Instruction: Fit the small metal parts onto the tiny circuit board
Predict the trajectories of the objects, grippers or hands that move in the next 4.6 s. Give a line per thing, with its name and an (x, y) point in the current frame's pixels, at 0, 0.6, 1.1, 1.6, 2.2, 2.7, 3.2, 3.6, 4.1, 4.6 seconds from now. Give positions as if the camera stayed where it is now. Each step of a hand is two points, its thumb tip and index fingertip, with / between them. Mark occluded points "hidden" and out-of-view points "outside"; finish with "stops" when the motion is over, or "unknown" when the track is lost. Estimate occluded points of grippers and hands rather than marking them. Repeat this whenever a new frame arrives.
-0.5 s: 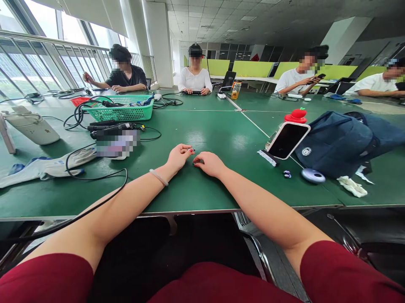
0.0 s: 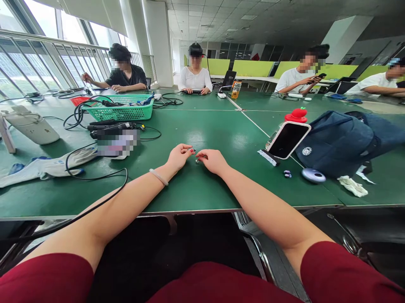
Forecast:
left hand: (194, 150)/(191, 148) (195, 153)/(194, 150) (197, 159)/(199, 154) (199, 159)/(199, 154) (196, 155)/(196, 152) (198, 160)/(198, 155) (199, 159)/(198, 155) (195, 151)/(194, 148) stops
right hand: (200, 158)/(195, 158) (198, 161)/(198, 162) (202, 155)/(200, 157) (200, 154)/(197, 157) (208, 162)/(207, 162) (204, 155)/(203, 159) (200, 155)/(198, 156) (199, 161)/(199, 161) stops

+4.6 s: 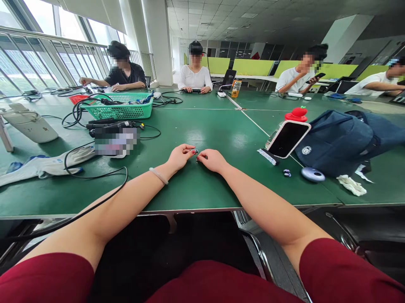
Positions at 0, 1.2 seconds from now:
left hand: (196, 152)/(195, 148) (200, 159)/(197, 154)

